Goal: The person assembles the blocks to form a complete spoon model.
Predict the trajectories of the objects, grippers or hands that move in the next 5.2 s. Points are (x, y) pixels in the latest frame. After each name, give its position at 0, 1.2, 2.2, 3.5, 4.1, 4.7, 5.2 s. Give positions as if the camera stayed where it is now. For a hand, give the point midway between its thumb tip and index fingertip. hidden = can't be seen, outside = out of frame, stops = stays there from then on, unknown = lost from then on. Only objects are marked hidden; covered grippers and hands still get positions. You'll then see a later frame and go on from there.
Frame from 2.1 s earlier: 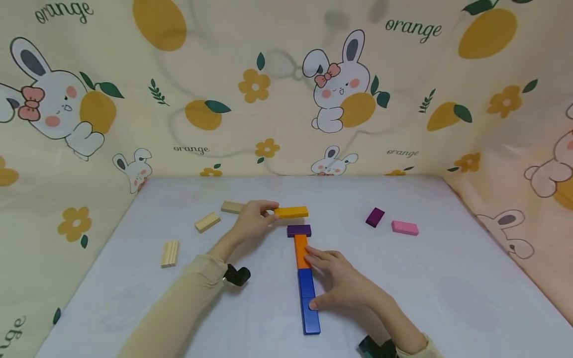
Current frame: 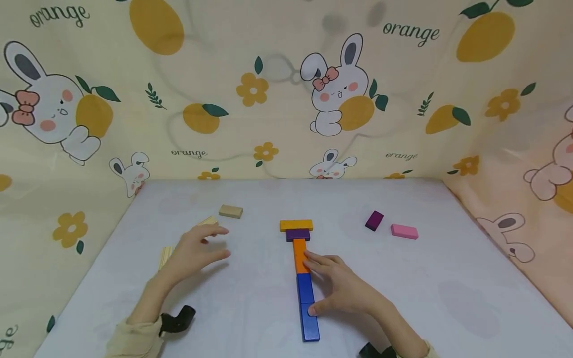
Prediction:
striped wooden block: (165, 256) (168, 258) (169, 247) (262, 212) (274, 209) stops
left hand: (235, 241) (175, 257) (175, 245) (269, 212) (280, 210) stops

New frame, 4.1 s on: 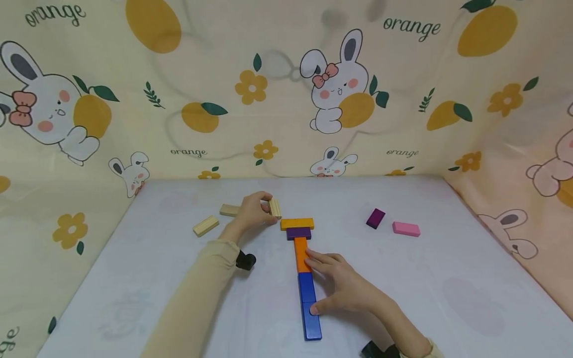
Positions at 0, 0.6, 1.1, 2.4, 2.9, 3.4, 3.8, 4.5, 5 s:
left hand: (280, 209) (284, 211) (283, 213) (309, 261) stops

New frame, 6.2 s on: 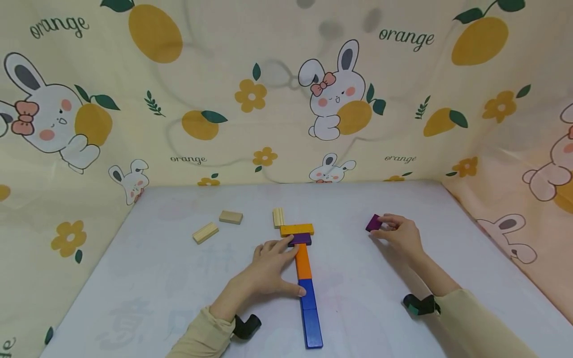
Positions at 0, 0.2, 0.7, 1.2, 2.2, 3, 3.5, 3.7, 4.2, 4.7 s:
magenta-purple block: (374, 223) (374, 223) (373, 224) (371, 224) (324, 215) (310, 215) stops
right hand: (380, 226) (379, 228) (379, 228) (376, 227) (329, 219) (317, 218) (316, 219) (316, 219) (316, 219) (328, 219)

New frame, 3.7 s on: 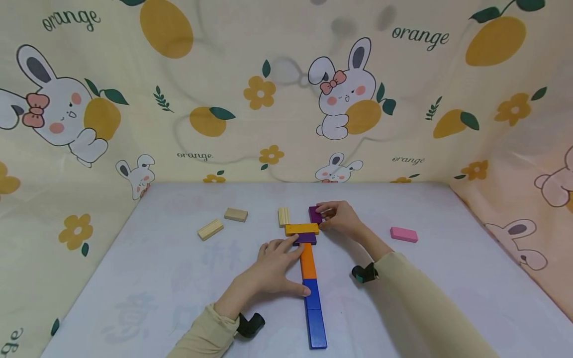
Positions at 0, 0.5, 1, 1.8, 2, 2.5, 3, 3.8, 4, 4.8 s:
pink block: (404, 234) (404, 234) (404, 234) (404, 234) (403, 233) (404, 233) (403, 234) (402, 234) (401, 234) (378, 233)
right hand: (321, 219) (321, 219) (334, 219) (411, 234) (415, 234) (412, 235) (413, 236) (411, 237) (410, 237) (388, 235)

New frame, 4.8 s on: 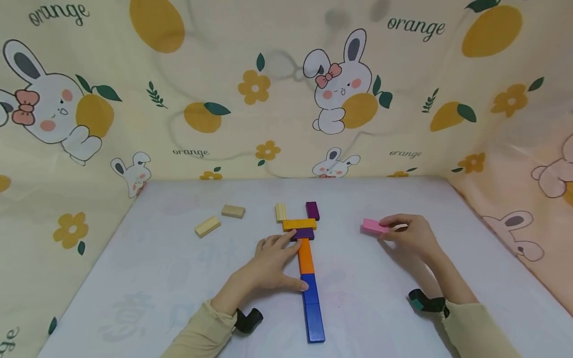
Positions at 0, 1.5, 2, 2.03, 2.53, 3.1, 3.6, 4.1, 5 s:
pink block: (375, 228) (310, 209) (299, 212) stops
right hand: (386, 229) (319, 211) (308, 212) (308, 212) (307, 213) (307, 213) (307, 214) (308, 215) (317, 229)

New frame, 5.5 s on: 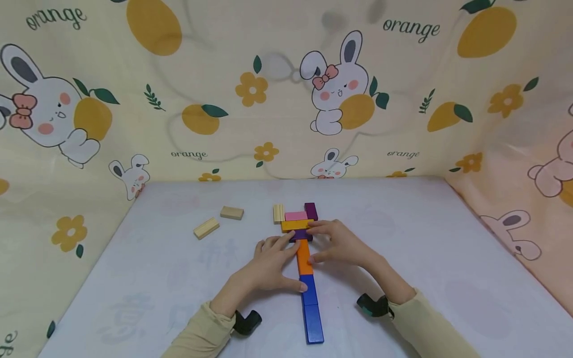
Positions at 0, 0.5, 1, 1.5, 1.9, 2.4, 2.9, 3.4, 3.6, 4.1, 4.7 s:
pale wooden block: (207, 228) (207, 228) (207, 228) (207, 228) (206, 227) (206, 227) (206, 227) (205, 223) (205, 221) (219, 213) (278, 207)
left hand: (309, 264) (310, 263) (294, 244) (215, 223) (206, 229) (206, 230) (206, 230) (205, 226) (206, 223) (221, 216) (278, 209)

